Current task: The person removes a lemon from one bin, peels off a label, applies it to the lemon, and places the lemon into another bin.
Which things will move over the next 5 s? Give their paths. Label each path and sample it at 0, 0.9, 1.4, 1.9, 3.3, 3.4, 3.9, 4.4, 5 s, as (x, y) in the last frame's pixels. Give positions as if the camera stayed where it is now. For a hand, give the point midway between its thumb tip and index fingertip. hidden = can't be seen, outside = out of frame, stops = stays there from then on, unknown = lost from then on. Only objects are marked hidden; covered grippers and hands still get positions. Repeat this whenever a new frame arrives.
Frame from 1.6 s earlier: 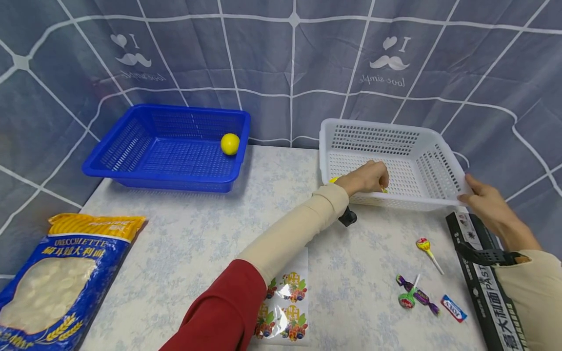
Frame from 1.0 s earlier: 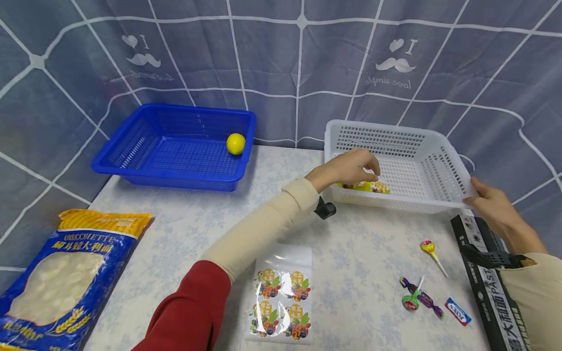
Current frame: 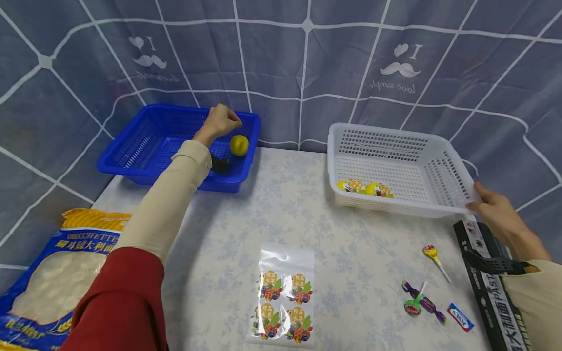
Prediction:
yellow lemon: (239, 145) (240, 144) (226, 127) (237, 128) (292, 172) (291, 172) (291, 191) (291, 200) (291, 202)
left hand: (238, 123) (240, 140) (223, 121) (233, 124) (289, 167) (288, 168) (283, 187) (282, 197) (283, 199)

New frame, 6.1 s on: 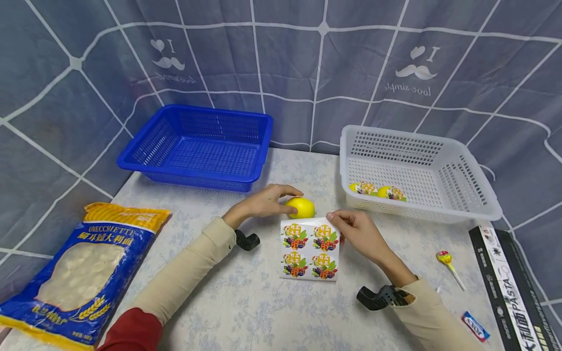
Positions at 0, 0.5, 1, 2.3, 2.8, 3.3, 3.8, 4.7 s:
sheet of fruit labels: (310, 249) (317, 243) (323, 240) (299, 284) stops
colorful fruit label: (295, 237) (301, 232) (308, 225) (303, 210) (301, 210) (298, 213) (301, 215) (310, 209)
left hand: (297, 203) (303, 212) (309, 216) (302, 204) (298, 202) (296, 206) (301, 206) (302, 218)
right hand: (325, 220) (333, 217) (347, 213) (313, 235) (306, 209) (293, 213) stops

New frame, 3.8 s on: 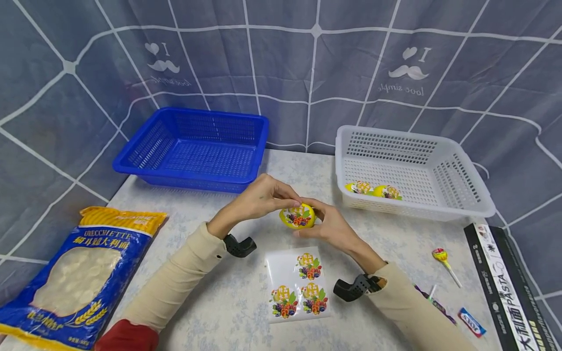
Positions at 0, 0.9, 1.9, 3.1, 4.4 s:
yellow lemon: (298, 216) (306, 211) (306, 217) (335, 189) (367, 175)
colorful fruit label: (298, 215) (306, 210) (303, 215) (334, 184) (371, 175)
left hand: (297, 206) (298, 218) (302, 218) (336, 186) (374, 172)
right hand: (292, 216) (294, 213) (301, 212) (403, 193) (486, 193)

